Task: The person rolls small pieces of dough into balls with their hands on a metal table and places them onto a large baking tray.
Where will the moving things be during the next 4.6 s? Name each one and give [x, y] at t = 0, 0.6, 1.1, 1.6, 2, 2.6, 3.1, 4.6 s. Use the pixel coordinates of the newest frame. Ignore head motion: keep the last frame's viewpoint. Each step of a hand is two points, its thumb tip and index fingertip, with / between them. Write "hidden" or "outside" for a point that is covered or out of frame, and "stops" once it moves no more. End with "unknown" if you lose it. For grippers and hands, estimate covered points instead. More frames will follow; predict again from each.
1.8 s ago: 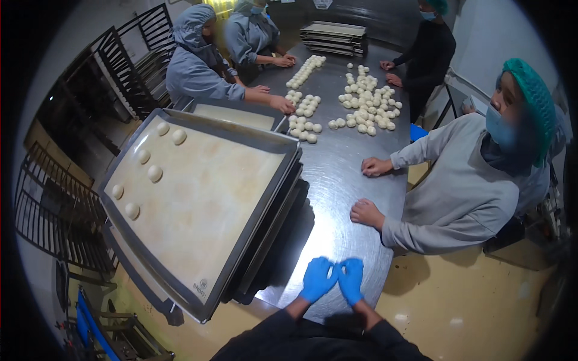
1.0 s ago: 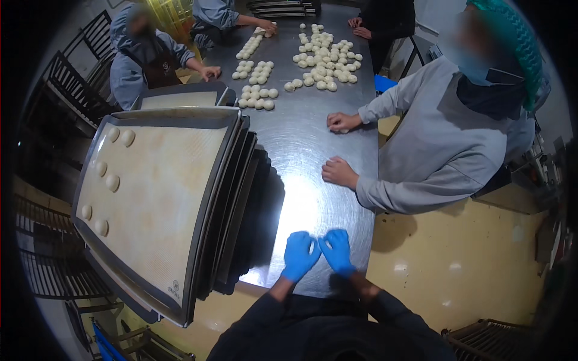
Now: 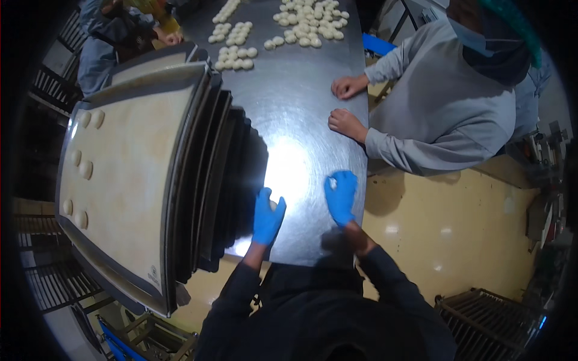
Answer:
small white dough ball: [273, 205] [279, 213] [278, 214] [285, 185] [257, 37] [253, 66] stops
small white dough ball: [332, 183] [325, 199] [288, 218] [273, 161] [263, 121] [252, 74] stops
small white dough ball: hidden hidden hidden hidden hidden hidden [298, 45] [309, 212]
left hand: [286, 204]/[276, 195] [289, 220]/[269, 203] [276, 227]/[259, 214] [276, 226]/[265, 216] [277, 227]/[266, 218] [280, 233]/[271, 224] [277, 242]/[272, 233] [303, 219]/[297, 219]
right hand: [326, 185]/[332, 181] [324, 207]/[332, 184] [288, 225]/[280, 202] [284, 191]/[278, 180] [244, 55]/[262, 25] [274, 96]/[282, 84] [299, 49]/[301, 43] [301, 210]/[306, 207]

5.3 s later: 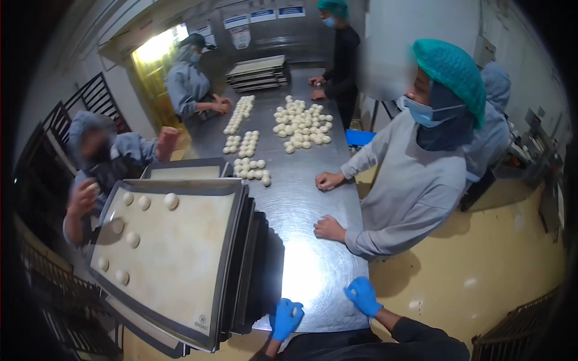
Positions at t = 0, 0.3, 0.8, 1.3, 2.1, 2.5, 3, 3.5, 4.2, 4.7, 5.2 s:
small white dough ball: [294, 311] [313, 313] [308, 318] [293, 313] [295, 313] [299, 313] [289, 304] [299, 294] [296, 310] [300, 292] [303, 294]
small white dough ball: [353, 292] [334, 302] [340, 308] [347, 296] [350, 298] [345, 298] [350, 286] [340, 278] [352, 289] [346, 275] [323, 284]
left hand: [301, 311]/[301, 307] [316, 307]/[312, 306] [312, 314]/[309, 309] [302, 309]/[300, 307] [304, 309]/[302, 309] [306, 310]/[304, 307] [300, 302]/[297, 298] [307, 297]/[302, 292] [304, 308]/[301, 305] [304, 297]/[298, 295] [305, 296]/[301, 294]
right hand: [344, 291]/[351, 291] [325, 298]/[330, 299] [327, 305]/[331, 303] [336, 293]/[341, 293] [339, 293]/[343, 291] [334, 293]/[339, 292] [339, 287]/[344, 286] [333, 280]/[336, 280] [342, 289]/[346, 289] [333, 278]/[337, 279] [321, 284]/[325, 283]

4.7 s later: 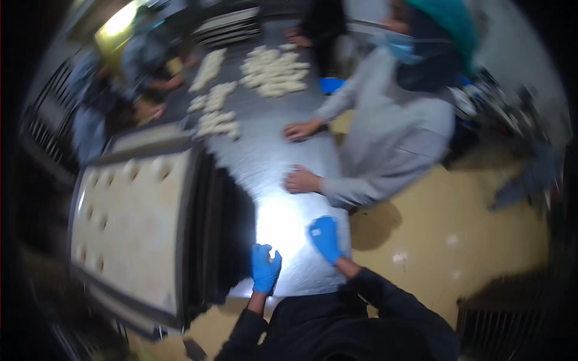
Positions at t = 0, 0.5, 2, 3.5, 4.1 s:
small white dough ball: [271, 255] [274, 256] [270, 268] [264, 257] [263, 255]
small white dough ball: [317, 232] [294, 244] [310, 254] [301, 239] [297, 240]
right hand: [304, 237]/[308, 237] [291, 244]/[295, 243] [380, 198]/[405, 186] [296, 239]/[300, 238] [291, 244]/[297, 243]

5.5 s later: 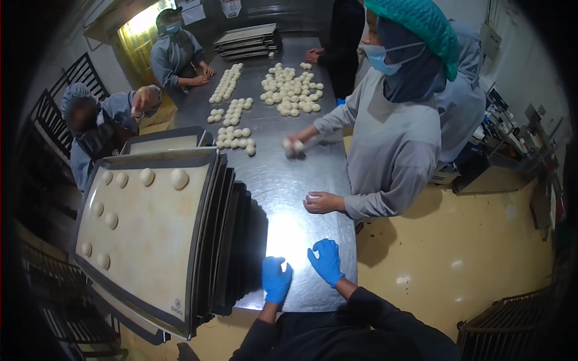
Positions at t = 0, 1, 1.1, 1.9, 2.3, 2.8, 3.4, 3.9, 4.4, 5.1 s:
small white dough ball: [284, 266] [299, 283] [285, 288] [287, 268] [287, 278] [282, 280] [284, 244] [252, 131] [250, 129] [247, 126]
small white dough ball: [316, 255] [315, 276] [332, 270] [328, 249] [331, 264] [314, 261] [292, 257] [261, 185] [243, 138] [247, 135]
left hand: [289, 270]/[284, 266] [300, 277]/[296, 274] [292, 284]/[289, 280] [292, 269]/[286, 266] [294, 283]/[281, 268] [283, 289]/[265, 277] [283, 290]/[272, 281] [284, 293]/[276, 285] [286, 299]/[277, 292] [289, 304]/[279, 297]
right hand: [312, 256]/[315, 254] [309, 270]/[313, 267] [321, 265]/[325, 264] [322, 251]/[328, 248] [329, 271]/[330, 255] [294, 291]/[282, 272] [283, 249]/[279, 242] [249, 135]/[249, 127] [242, 129]/[237, 124] [249, 150]/[255, 146]

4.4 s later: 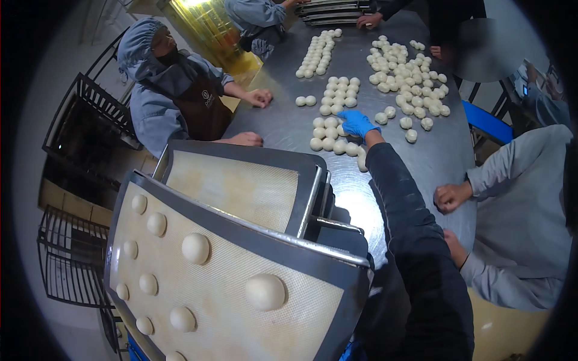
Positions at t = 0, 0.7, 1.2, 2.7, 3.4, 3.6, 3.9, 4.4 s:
small white dough ball: hidden hidden hidden [386, 314] [395, 304] [386, 332] [370, 308] [360, 305]
small white dough ball: hidden hidden hidden [402, 313] [416, 296] [408, 328] [431, 300] [432, 296]
left hand: [361, 348]/[355, 341] [361, 349]/[353, 341] [360, 345]/[352, 337] [387, 318]/[388, 309] [402, 302]/[396, 300] [390, 330]/[389, 327] [379, 311]/[375, 304] [371, 309]/[370, 305]
right hand: [344, 119]/[337, 111] [355, 153]/[362, 147] [350, 112]/[340, 103] [397, 315]/[397, 310] [409, 293]/[414, 297] [403, 322]/[409, 324] [424, 298]/[428, 301] [425, 295]/[429, 298]

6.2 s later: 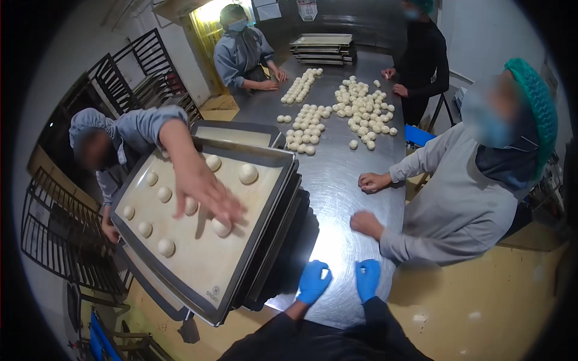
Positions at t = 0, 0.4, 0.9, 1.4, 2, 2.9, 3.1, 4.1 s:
small white dough ball: [324, 273] [327, 280] [319, 298] [306, 286] [326, 285] [305, 283] [306, 286] [298, 280]
small white dough ball: [363, 270] [348, 276] [358, 295] [375, 276] [355, 280] [360, 277] [358, 286] [346, 273]
left hand: [329, 272]/[328, 268] [330, 279]/[327, 275] [324, 295]/[324, 291] [317, 285]/[316, 284] [327, 282]/[325, 277] [313, 289]/[302, 274] [311, 291]/[301, 275] [304, 286]/[294, 269]
right hand: [356, 265]/[360, 270] [344, 272]/[349, 275] [349, 286]/[355, 289] [363, 270]/[369, 275] [350, 272]/[355, 274] [356, 284]/[365, 266] [350, 280]/[353, 269] [344, 277]/[346, 266]

